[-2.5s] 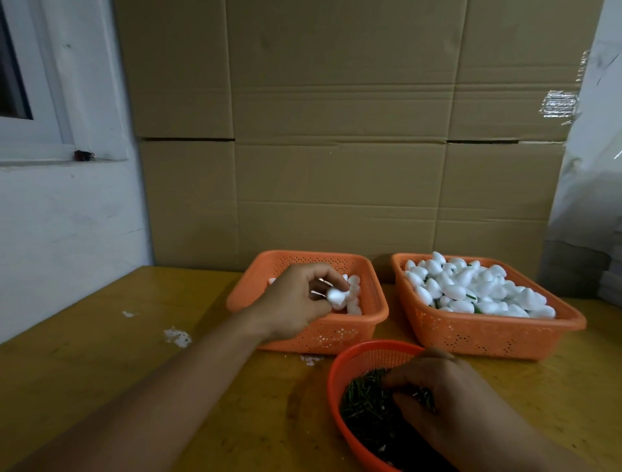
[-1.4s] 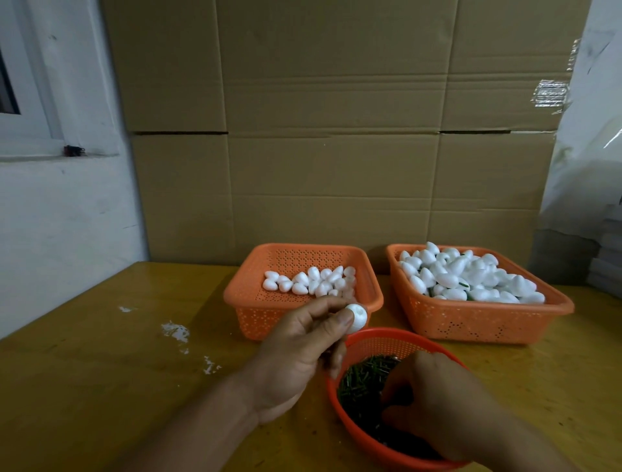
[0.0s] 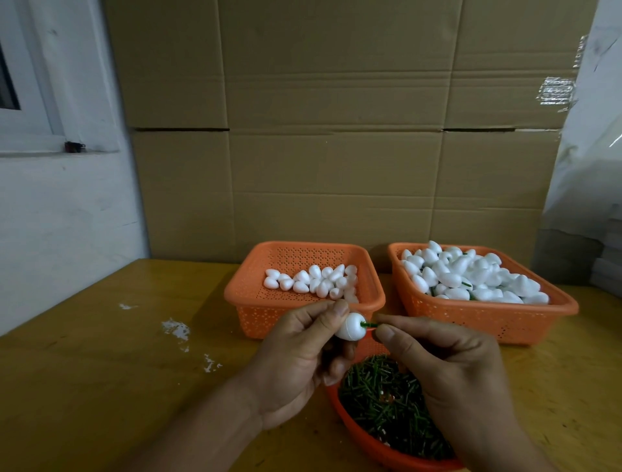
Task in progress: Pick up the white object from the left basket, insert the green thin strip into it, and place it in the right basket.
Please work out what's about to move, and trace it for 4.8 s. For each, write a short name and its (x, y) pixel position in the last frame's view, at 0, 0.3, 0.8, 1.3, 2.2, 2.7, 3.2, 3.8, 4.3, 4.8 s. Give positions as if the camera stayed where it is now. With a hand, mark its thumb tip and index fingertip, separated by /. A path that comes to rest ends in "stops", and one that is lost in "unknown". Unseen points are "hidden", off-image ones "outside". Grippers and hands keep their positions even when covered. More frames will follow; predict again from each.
white foam bud: (352, 327) (353, 329) (357, 335) (366, 317) (370, 313) (458, 253) hidden hidden (467, 272) hidden
left hand: (348, 306)/(366, 330) (350, 307)/(368, 329) (359, 312)/(368, 333) (370, 332)/(375, 314) (375, 333)/(381, 307) (385, 358)/(384, 363) (390, 370)/(383, 365) (397, 378)/(389, 378) (398, 377)/(391, 381) (318, 303)/(340, 306)
right hand: (383, 340)/(376, 319) (379, 340)/(374, 321) (367, 351)/(364, 344) (371, 350)/(361, 340) (377, 341)/(364, 337) (465, 267)/(465, 291) (466, 268)/(478, 272) (475, 277)/(480, 276) (489, 266)/(480, 277) (465, 327)/(423, 307)

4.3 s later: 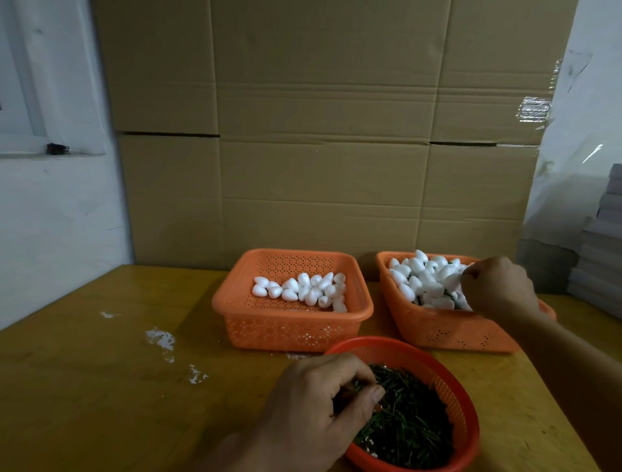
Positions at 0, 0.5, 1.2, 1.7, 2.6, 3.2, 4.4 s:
white foam bud: hidden hidden hidden hidden hidden (340, 276) (352, 351)
left hand: (386, 388)/(379, 392) (307, 313)/(330, 316) (300, 317)/(285, 302) (320, 330)/(319, 304) (324, 316)/(330, 316) (343, 270)/(346, 280) (364, 371)/(369, 339)
right hand: (473, 276)/(465, 286) (451, 337)/(411, 317) (440, 338)/(414, 323) (437, 338)/(414, 324) (434, 343)/(408, 331) (431, 345)/(404, 334) (364, 415)/(369, 403)

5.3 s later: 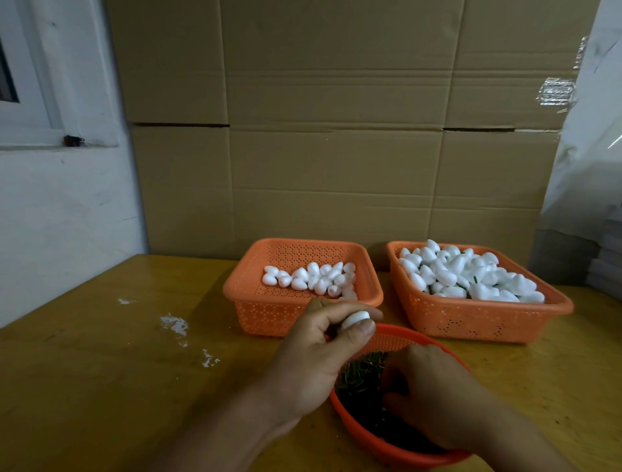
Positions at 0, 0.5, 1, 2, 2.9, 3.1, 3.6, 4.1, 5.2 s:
white foam bud: (356, 320) (352, 320) (352, 319) (357, 321) (371, 310) (371, 310) (368, 311) (395, 287) (450, 277)
thin green stem: hidden hidden (382, 326) (370, 323) hidden hidden hidden hidden hidden
left hand: (374, 324)/(386, 318) (350, 306)/(367, 316) (349, 299)/(370, 314) (357, 297)/(371, 320) (374, 321)/(379, 305) (378, 326)/(379, 306) (376, 319)/(382, 317) (395, 343)/(381, 288) (407, 389)/(412, 341)
right hand: (384, 391)/(383, 390) (391, 371)/(390, 368) (393, 327)/(402, 348) (380, 336)/(374, 318) (375, 337)/(369, 336) (372, 337)/(367, 334) (369, 337)/(364, 336) (395, 313)/(387, 312) (455, 266)/(468, 278)

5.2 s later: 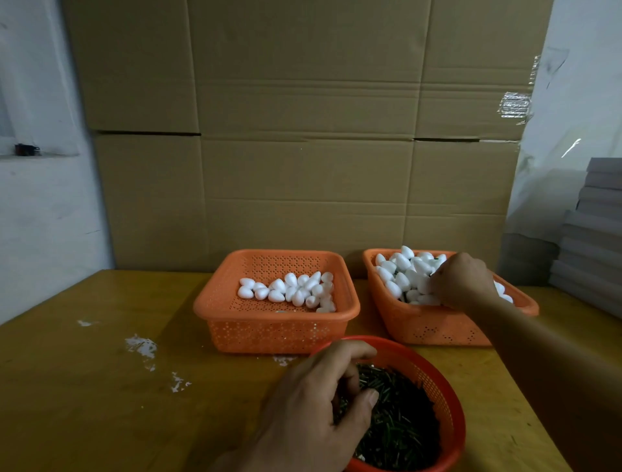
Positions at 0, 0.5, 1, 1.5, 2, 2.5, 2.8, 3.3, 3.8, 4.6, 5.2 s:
white foam bud: hidden hidden hidden hidden hidden hidden hidden (331, 283) (339, 347) (338, 344) (326, 339)
left hand: (383, 407)/(386, 356) (379, 394)/(359, 398) (306, 298)/(311, 295) (321, 308)/(306, 302) (318, 334)/(323, 301) (317, 331)/(325, 311) (322, 305)/(326, 291) (329, 285)/(338, 261) (341, 360)/(355, 338) (332, 328)/(356, 329) (325, 320)/(334, 340)
right hand: (429, 274)/(441, 285) (443, 273)/(427, 265) (383, 349)/(391, 354) (377, 344)/(377, 349) (375, 349)/(375, 353) (373, 352)/(373, 356) (372, 353)/(372, 356) (371, 353)/(372, 357) (368, 363)/(371, 369) (350, 422)/(357, 410) (363, 388)/(344, 376)

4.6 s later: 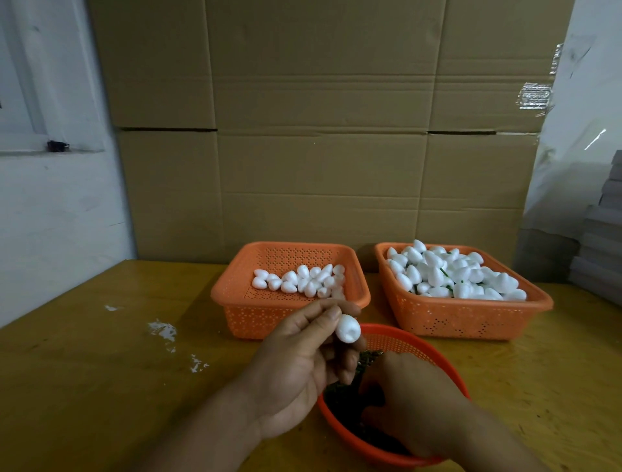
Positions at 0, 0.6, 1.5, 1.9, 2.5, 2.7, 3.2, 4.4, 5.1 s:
white foam bud: (348, 329) (336, 324) (333, 329) (335, 332) (339, 336) (342, 339) (352, 315) (354, 312) (382, 288)
thin green stem: hidden hidden (356, 326) (349, 330) (356, 338) (356, 341) hidden hidden hidden
left hand: (342, 313)/(365, 315) (335, 306)/(344, 325) (336, 301)/(343, 334) (338, 302)/(343, 342) (342, 305)/(344, 344) (345, 308)/(343, 349) (362, 330)/(365, 318) (360, 319)/(371, 309) (368, 342)/(364, 311)
right hand: (359, 405)/(366, 395) (371, 373)/(354, 361) (372, 340)/(370, 331) (357, 336)/(361, 330) (356, 346)/(356, 343) (356, 350)/(359, 350) (359, 343)/(360, 342) (354, 343)/(346, 343) (380, 309)/(380, 310)

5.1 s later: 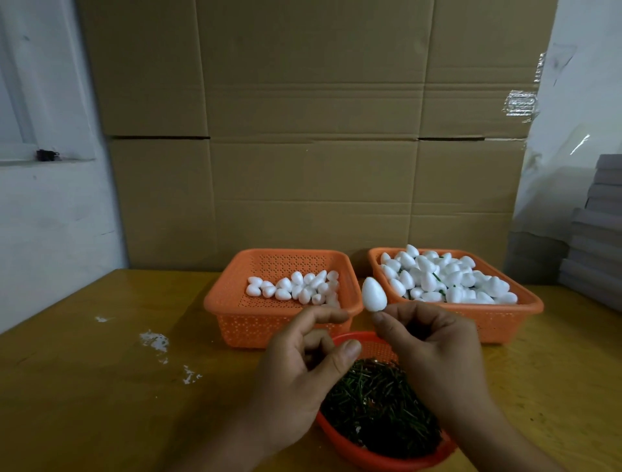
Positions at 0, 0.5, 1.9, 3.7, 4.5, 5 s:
white foam bud: (374, 295) (444, 252) hidden hidden hidden hidden
white foam bud: hidden hidden hidden hidden (341, 289) (349, 335)
left hand: (360, 351)/(356, 318) (363, 360)/(361, 337) (333, 323)/(325, 345) (326, 324)/(323, 282) (347, 297)/(347, 283) (342, 329)/(364, 316)
right hand: (372, 316)/(373, 318) (450, 263)/(451, 275) (441, 311)/(414, 303) (425, 320)/(402, 310) (422, 323)/(398, 312) (407, 334)/(384, 322)

